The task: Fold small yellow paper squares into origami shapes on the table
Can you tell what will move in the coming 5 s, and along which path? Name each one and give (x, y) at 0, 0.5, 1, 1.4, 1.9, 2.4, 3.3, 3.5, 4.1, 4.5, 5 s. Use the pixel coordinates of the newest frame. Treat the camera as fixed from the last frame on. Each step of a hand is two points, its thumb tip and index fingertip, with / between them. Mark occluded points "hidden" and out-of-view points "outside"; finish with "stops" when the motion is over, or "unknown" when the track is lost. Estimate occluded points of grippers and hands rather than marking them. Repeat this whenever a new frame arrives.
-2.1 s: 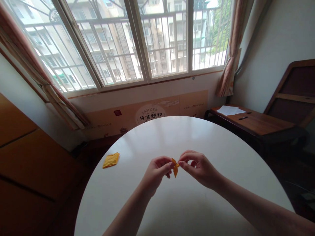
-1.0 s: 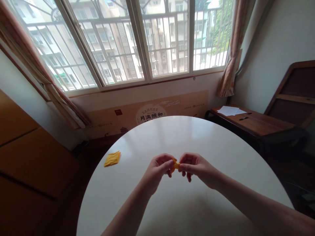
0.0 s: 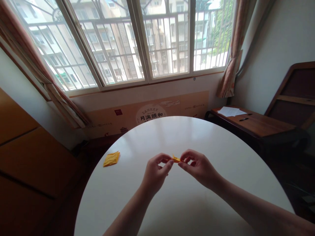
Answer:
yellow origami paper square: (176, 159) (176, 167) (176, 169) (178, 166) (179, 166) (180, 171) (179, 166) (180, 166) (179, 167) (181, 167) (177, 163)
left hand: (174, 160)/(173, 162) (175, 158)/(174, 165) (176, 161)/(175, 167) (175, 161)/(173, 159) (176, 166)/(179, 166) (174, 171)/(178, 170) (173, 166)/(177, 169) (173, 166)/(177, 168) (174, 168)/(178, 169) (175, 167)/(179, 168) (177, 166)/(177, 168)
right hand: (178, 163)/(180, 163) (176, 166)/(178, 170) (176, 168)/(178, 173) (179, 164)/(181, 171) (179, 163)/(181, 170) (180, 167)/(184, 174) (179, 164)/(181, 171) (180, 164)/(182, 170) (178, 166)/(181, 170) (181, 162)/(183, 168) (180, 162)/(180, 167)

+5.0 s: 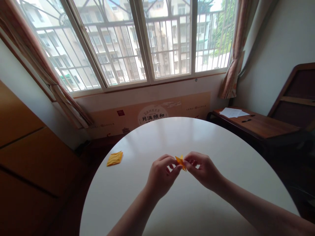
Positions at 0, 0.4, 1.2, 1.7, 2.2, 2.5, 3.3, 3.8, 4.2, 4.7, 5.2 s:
yellow origami paper square: (181, 163) (181, 161) (180, 169) (183, 164) (180, 164) (181, 162) (178, 164) (177, 168) (177, 169) (178, 171) (179, 167)
left hand: (180, 166)/(180, 168) (180, 163)/(176, 161) (181, 164)/(179, 167) (177, 161)/(174, 162) (180, 168)/(179, 166) (175, 168)/(179, 165) (177, 162)/(174, 161) (179, 163)/(174, 163) (179, 164)/(175, 163) (178, 167)/(177, 166) (178, 164)/(175, 162)
right hand: (183, 162)/(183, 167) (185, 162)/(183, 165) (182, 168)/(179, 165) (183, 162)/(183, 162) (182, 159)/(181, 165) (182, 158)/(182, 164) (181, 162)/(181, 162) (184, 167)/(179, 169) (184, 169)/(177, 168) (185, 172)/(182, 174) (184, 166)/(184, 170)

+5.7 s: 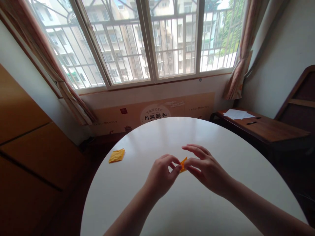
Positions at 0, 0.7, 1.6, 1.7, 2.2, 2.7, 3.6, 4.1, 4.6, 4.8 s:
yellow origami paper square: (183, 165) (181, 167) (179, 162) (178, 161) (181, 166) (178, 169) (179, 164) (183, 167) (182, 165) (181, 164)
left hand: (180, 166)/(181, 167) (176, 167)/(178, 171) (177, 160)/(176, 159) (178, 159)/(175, 157) (182, 169)/(183, 162) (178, 164)/(175, 162) (176, 161)/(174, 156) (177, 165)/(180, 164) (178, 160)/(178, 164) (177, 159)/(177, 163)
right hand: (187, 166)/(186, 169) (187, 166)/(186, 170) (187, 165)/(185, 160) (187, 163)/(185, 155) (186, 164)/(186, 166) (186, 171)/(185, 169) (186, 167)/(185, 160) (190, 167)/(184, 160) stops

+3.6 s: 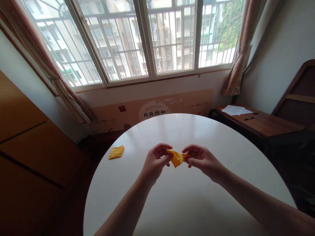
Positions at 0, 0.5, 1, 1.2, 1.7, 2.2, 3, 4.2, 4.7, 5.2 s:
yellow origami paper square: (177, 159) (181, 161) (180, 159) (179, 159) (181, 162) (180, 157) (180, 160) (178, 153) (181, 150) (180, 149)
left hand: (174, 155)/(172, 150) (175, 159)/(178, 159) (176, 154)/(176, 158) (175, 153)/(176, 157) (178, 157)/(177, 163) (175, 156)/(175, 161) (173, 156)/(173, 159) (173, 152)/(167, 154) (174, 156)/(175, 156) (175, 159)/(179, 156)
right hand: (184, 161)/(182, 154) (188, 160)/(182, 154) (188, 161)/(181, 153) (188, 161)/(181, 152) (182, 160)/(179, 152) (184, 153)/(182, 158) (186, 155)/(183, 161) (184, 156)/(181, 152) (184, 154)/(182, 152) (185, 152)/(182, 150)

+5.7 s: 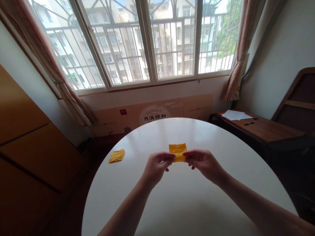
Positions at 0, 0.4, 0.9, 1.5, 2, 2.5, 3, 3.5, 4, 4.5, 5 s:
yellow origami paper square: (178, 153) (182, 149) (176, 154) (179, 151) (175, 161) (179, 170) (181, 161) (179, 172) (179, 172) (180, 163) (164, 151)
left hand: (174, 161)/(176, 157) (168, 156)/(168, 154) (180, 164)/(180, 162) (172, 159)/(170, 157) (173, 159)/(174, 157) (177, 165)/(180, 163) (163, 149)/(162, 148) (181, 161)/(178, 166) (174, 159)/(172, 165) (175, 160)/(175, 163) (159, 150)/(158, 153)
right hand: (184, 160)/(182, 156) (187, 156)/(186, 153) (183, 162)/(181, 162) (186, 158)/(185, 157) (181, 166)/(180, 167) (181, 167)/(179, 164) (184, 160)/(182, 155) (180, 163)/(179, 164) (182, 160)/(185, 167) (185, 153)/(185, 161) (187, 150)/(185, 156)

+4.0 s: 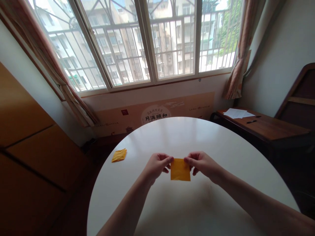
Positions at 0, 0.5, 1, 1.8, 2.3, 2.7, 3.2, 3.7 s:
yellow origami paper square: (180, 170) (181, 161) (165, 149) (117, 155) (121, 155) (124, 155) (124, 154) hidden
left hand: (175, 157)/(173, 163) (177, 158)/(176, 161) (160, 148)/(159, 152) (109, 147)/(107, 149) unknown
right hand: (183, 158)/(186, 165) (186, 151)/(187, 159) (188, 149)/(186, 154) (187, 152)/(185, 158) stops

